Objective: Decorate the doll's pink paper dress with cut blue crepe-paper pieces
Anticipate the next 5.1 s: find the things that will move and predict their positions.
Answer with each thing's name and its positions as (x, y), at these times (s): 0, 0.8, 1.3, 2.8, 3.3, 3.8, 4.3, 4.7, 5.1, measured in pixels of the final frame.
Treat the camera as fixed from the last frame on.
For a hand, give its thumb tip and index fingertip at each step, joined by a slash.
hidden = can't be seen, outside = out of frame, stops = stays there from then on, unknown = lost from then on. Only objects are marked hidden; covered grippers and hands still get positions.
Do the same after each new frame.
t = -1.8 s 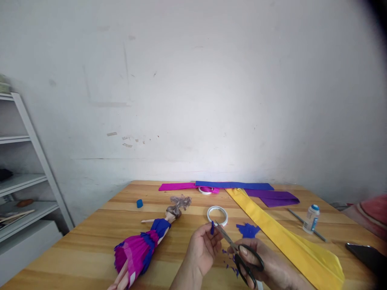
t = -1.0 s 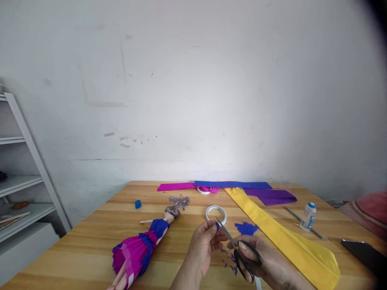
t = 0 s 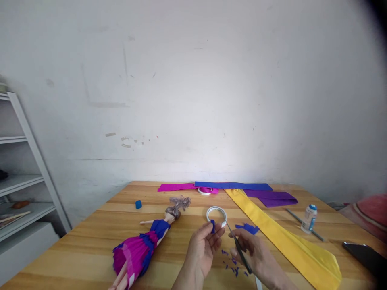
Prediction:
black-handled scissors: (238, 246) (229, 245) (230, 245) (231, 245) (232, 247) (233, 247) (241, 235) stops
small blue crepe-paper piece: (213, 226) (215, 224) (217, 227) (213, 226) (217, 228) (217, 230) (227, 240) (234, 249) (232, 244)
left hand: (213, 224)/(212, 224) (215, 224)/(217, 224) (217, 225)/(218, 224) (213, 224)/(212, 224) (217, 226)/(218, 226) (218, 228)/(219, 229) (228, 237)/(229, 242) (234, 250)/(237, 257) (231, 235)/(236, 243)
right hand: (230, 251)/(229, 240) (235, 254)/(232, 254) (235, 255)/(232, 255) (232, 256)/(234, 260) (230, 260)/(237, 261) (232, 259)/(234, 262) (237, 246)/(233, 227) (239, 249)/(233, 236) (237, 244)/(236, 231)

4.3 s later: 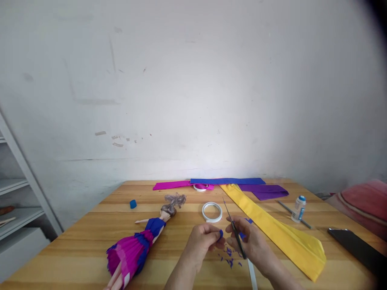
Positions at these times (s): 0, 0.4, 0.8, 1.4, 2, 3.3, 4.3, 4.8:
black-handled scissors: (235, 229) (234, 233) (236, 231) (238, 225) (233, 231) (222, 243) stops
small blue crepe-paper piece: (221, 234) (228, 242) (226, 238) (225, 232) (211, 222) (208, 222) stops
left hand: (222, 231)/(223, 236) (228, 243)/(231, 249) (225, 229)/(230, 237) (227, 232)/(226, 233) (213, 222)/(210, 223) (209, 222)/(208, 222) stops
right hand: (230, 239)/(227, 221) (233, 242)/(227, 230) (230, 237)/(229, 225) (230, 231)/(233, 223) (228, 231)/(226, 232) (216, 252)/(218, 254) (217, 249)/(217, 252) (219, 251)/(218, 249)

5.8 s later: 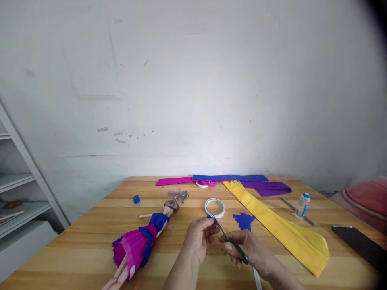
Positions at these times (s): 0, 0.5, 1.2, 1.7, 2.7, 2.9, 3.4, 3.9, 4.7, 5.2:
black-handled scissors: (230, 240) (230, 239) (238, 240) (242, 247) (243, 231) (239, 233) (239, 230) (242, 223) (238, 231) (234, 236)
small blue crepe-paper piece: (213, 220) (213, 220) (216, 224) (220, 232) (223, 235) (228, 238) (232, 237) (231, 226) (215, 215) (217, 216)
left hand: (213, 220)/(213, 221) (212, 220)/(212, 220) (219, 226)/(217, 227) (222, 235)/(222, 235) (227, 237)/(225, 237) (234, 241)/(229, 241) (235, 243)/(233, 239) (234, 229)/(235, 229) (215, 217)/(215, 218) (217, 218)/(216, 219)
right hand: (226, 245)/(221, 249) (227, 245)/(222, 248) (234, 247)/(231, 249) (240, 262)/(239, 264) (238, 242)/(231, 225) (236, 242)/(228, 224) (235, 238)/(230, 223) (233, 221)/(235, 214) (231, 236)/(230, 230) (228, 239)/(224, 243)

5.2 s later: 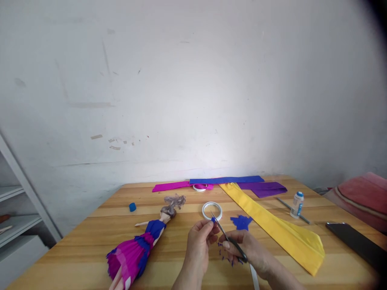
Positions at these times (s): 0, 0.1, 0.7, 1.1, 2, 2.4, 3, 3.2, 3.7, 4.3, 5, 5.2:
black-handled scissors: (230, 240) (230, 240) (226, 241) (226, 242) (232, 238) (232, 241) (233, 242) (233, 241) (239, 246) (240, 249) (243, 251) (243, 252)
small blue crepe-paper piece: (213, 220) (214, 220) (212, 220) (211, 220) (214, 222) (216, 225) (216, 225) (216, 224) (219, 232) (221, 237) (221, 240) (222, 241)
left hand: (213, 222)/(213, 224) (214, 222)/(213, 224) (212, 225)/(212, 225) (212, 225)/(212, 226) (214, 224)/(213, 226) (216, 227)/(215, 228) (215, 226)/(214, 227) (215, 227)/(214, 228) (217, 235)/(218, 235) (219, 239)/(221, 240) (219, 240)/(220, 242) (219, 243)/(221, 246)
right hand: (224, 244)/(221, 247) (224, 243)/(222, 248) (220, 245)/(221, 254) (220, 246)/(221, 256) (230, 244)/(225, 248) (229, 248)/(224, 255) (230, 248)/(225, 255) (229, 247)/(225, 254) (241, 258)/(232, 258) (241, 261)/(237, 264) (245, 268)/(236, 264) (246, 271)/(237, 264)

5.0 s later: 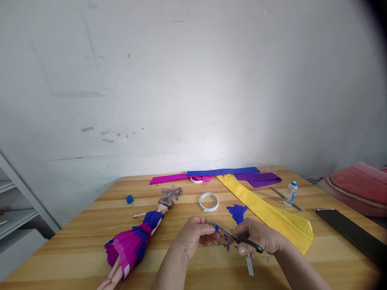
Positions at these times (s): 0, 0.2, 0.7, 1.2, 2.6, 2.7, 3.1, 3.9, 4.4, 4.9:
black-handled scissors: (238, 238) (238, 238) (239, 240) (240, 237) (240, 246) stops
small blue crepe-paper piece: (216, 228) (217, 229) (218, 232) (217, 232) (223, 224) stops
left hand: (215, 228)/(216, 230) (214, 231)/(217, 233) (215, 232)/(216, 236) (216, 231)/(216, 234) (223, 224)/(226, 224) (222, 223)/(225, 223) (220, 224)/(224, 223) (222, 228)/(226, 230) (224, 227)/(225, 229) (222, 223)/(226, 227)
right hand: (239, 253)/(231, 249) (240, 256)/(232, 250) (241, 260)/(235, 252) (239, 254)/(233, 246) (228, 223)/(228, 226) (229, 224)/(228, 226) (229, 223)/(228, 224) (228, 222)/(228, 222) stops

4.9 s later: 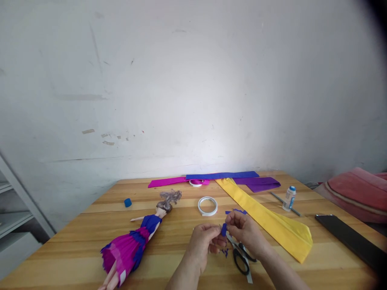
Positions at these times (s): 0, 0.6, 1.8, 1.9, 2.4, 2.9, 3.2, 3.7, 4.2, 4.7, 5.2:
small blue crepe-paper piece: (224, 230) (224, 227) (224, 228) (224, 228) (223, 228) (216, 224) (194, 210) (216, 229) (219, 231) (219, 228) (220, 227)
small blue crepe-paper piece: hidden hidden hidden hidden hidden (225, 222) (219, 239) (205, 277) stops
left hand: (221, 228)/(224, 232) (224, 233)/(225, 233) (222, 231)/(224, 232) (221, 231)/(224, 232) (220, 230)/(222, 231) (215, 226)/(215, 225) (193, 214)/(193, 213) (212, 233)/(214, 232) (216, 227)/(218, 227) (221, 230)/(222, 228) (221, 231)/(221, 223)
right hand: (227, 227)/(229, 225) (226, 225)/(229, 223) (226, 226)/(228, 224) (226, 226)/(228, 224) (225, 230)/(223, 228) (226, 220)/(226, 230) (215, 261)/(215, 271) (223, 224)/(220, 226) (222, 228)/(223, 228) stops

